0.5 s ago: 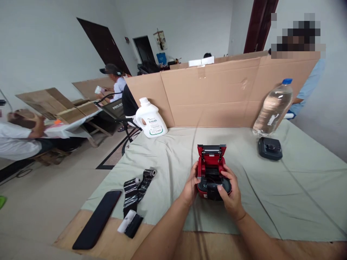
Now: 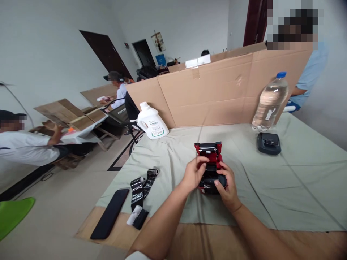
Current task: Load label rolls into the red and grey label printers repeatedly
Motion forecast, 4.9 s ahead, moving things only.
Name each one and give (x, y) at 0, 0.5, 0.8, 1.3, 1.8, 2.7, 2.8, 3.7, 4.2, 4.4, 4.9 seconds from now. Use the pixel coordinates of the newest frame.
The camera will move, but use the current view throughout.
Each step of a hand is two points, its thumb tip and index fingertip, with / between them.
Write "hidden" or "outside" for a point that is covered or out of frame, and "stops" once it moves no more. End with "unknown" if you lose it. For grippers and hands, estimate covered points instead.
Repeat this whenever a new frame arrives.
black label roll: (210, 174) (211, 172) (205, 172) (141, 189) (153, 183) stops
black label roll: (152, 176) (152, 176) (152, 176) (152, 176) (152, 173) (148, 167) (161, 182) (210, 173) (209, 176) hidden hidden
left hand: (205, 165)/(208, 161) (213, 171)/(215, 167) (207, 174)/(203, 165) (143, 187)/(144, 179) (150, 175)/(154, 168) (146, 170)/(148, 161) (155, 184)/(162, 171) (213, 165)/(216, 163) (194, 160)/(196, 149) (193, 176)/(200, 166) (197, 183)/(201, 172)
right hand: (217, 180)/(217, 173) (226, 179)/(221, 170) (226, 180)/(220, 170) (225, 179)/(220, 171) (224, 179)/(219, 171) (224, 179)/(219, 171) (223, 179)/(219, 171) (214, 189)/(214, 179) (206, 193)/(211, 184) (207, 192)/(212, 184) (207, 188)/(215, 173)

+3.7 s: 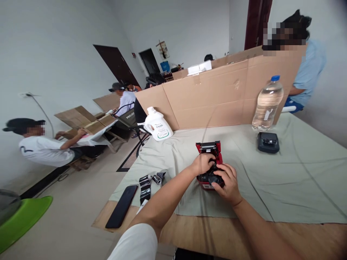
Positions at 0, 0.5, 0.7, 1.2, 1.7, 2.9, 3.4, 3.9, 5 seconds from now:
red and black label printer: (210, 166) (210, 168) (211, 167) (211, 167) (211, 168) (215, 168) (174, 142) (164, 143) (164, 143)
left hand: (213, 163)/(216, 161) (195, 157)/(197, 147) (194, 170)/(201, 163) (198, 178)/(202, 168) (199, 177)/(202, 170) (203, 178)/(201, 163) (166, 141)/(170, 141) unknown
right hand: (213, 182)/(214, 174) (207, 186)/(211, 179) (207, 185)/(212, 179) (207, 182)/(215, 168) (207, 181)/(215, 171) (228, 167)/(224, 166) (213, 175)/(212, 172) (213, 176)/(211, 174) (256, 142)/(267, 135)

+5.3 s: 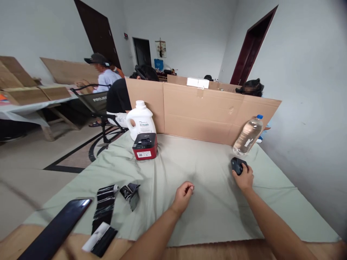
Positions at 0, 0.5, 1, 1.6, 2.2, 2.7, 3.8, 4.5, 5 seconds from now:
grey label printer: (238, 166) (191, 193) (196, 194) (201, 194) (202, 198) (200, 202) stops
black label roll: hidden hidden hidden hidden hidden (199, 202) (200, 205) (171, 226) (71, 242)
left hand: (193, 186)/(193, 189) (191, 189)/(187, 175) (196, 191)/(189, 176) (192, 188)/(192, 178) (193, 191)/(193, 181) (193, 188)/(194, 186) (200, 199)/(201, 197) (173, 223)/(175, 210) (79, 230)/(90, 216)
right hand: (233, 170)/(241, 164) (191, 218)/(192, 205) (197, 195)/(205, 179) (203, 193)/(206, 179) (207, 193)/(207, 179) (209, 187)/(208, 184) stops

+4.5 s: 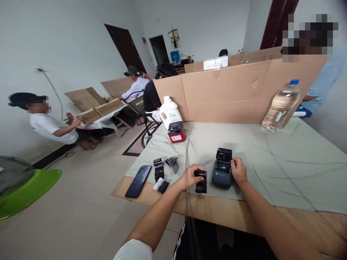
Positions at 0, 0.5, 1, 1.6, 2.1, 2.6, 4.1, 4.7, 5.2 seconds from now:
black label roll: (172, 163) (172, 163) (172, 163) (172, 163) (175, 164) (179, 165) (223, 171) (223, 169) hidden
black label roll: (201, 179) (148, 182) (151, 186) stops
left hand: (202, 180)/(203, 172) (149, 178)/(153, 173) (156, 170)/(158, 164) (159, 164)/(164, 157) unknown

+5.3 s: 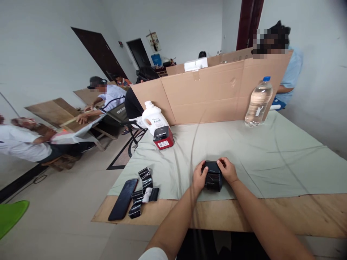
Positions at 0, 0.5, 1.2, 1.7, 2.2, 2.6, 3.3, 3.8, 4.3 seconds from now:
red and black label printer: (163, 138) (163, 138) (163, 138) (163, 138) (163, 138) (163, 138) (164, 136) (185, 142) (209, 163)
grey label printer: (213, 176) (214, 178) (207, 169) (224, 155) (260, 135) stops
left hand: (206, 167)/(205, 161) (209, 171)/(209, 162) (199, 164)/(198, 159) (203, 164)/(202, 163) (205, 168)/(206, 168) (217, 182)/(219, 172) (172, 135)/(159, 134) (187, 143)/(179, 142) (222, 177)/(208, 170)
right hand: (218, 161)/(218, 162) (216, 170)/(215, 162) (215, 169)/(215, 159) (231, 151)/(230, 149) (270, 131)/(272, 129) (231, 155)/(229, 155) (217, 167)/(216, 168) (217, 166)/(216, 167) (223, 163)/(219, 159)

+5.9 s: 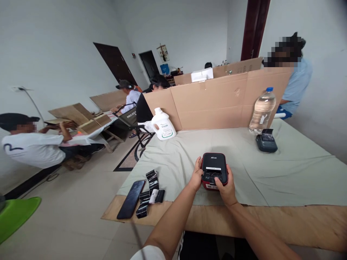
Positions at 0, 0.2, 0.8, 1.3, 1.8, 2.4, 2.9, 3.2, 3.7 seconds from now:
black label roll: hidden hidden hidden (215, 173) (214, 172) (173, 177) (167, 180) stops
black label roll: (152, 179) (152, 179) (152, 179) (152, 179) (152, 179) (152, 179) (154, 178) (155, 174) (214, 174)
left hand: (204, 173)/(200, 156) (205, 174)/(200, 156) (204, 175)/(202, 157) (207, 168)/(210, 160) (219, 169)/(219, 166) (173, 172)/(176, 165) (154, 178)/(156, 169) (153, 174)/(154, 165) (212, 174)/(218, 166)
right hand: (216, 177)/(227, 165) (217, 176)/(227, 164) (217, 177)/(227, 165) (231, 176)/(227, 170) (231, 177)/(227, 174) stops

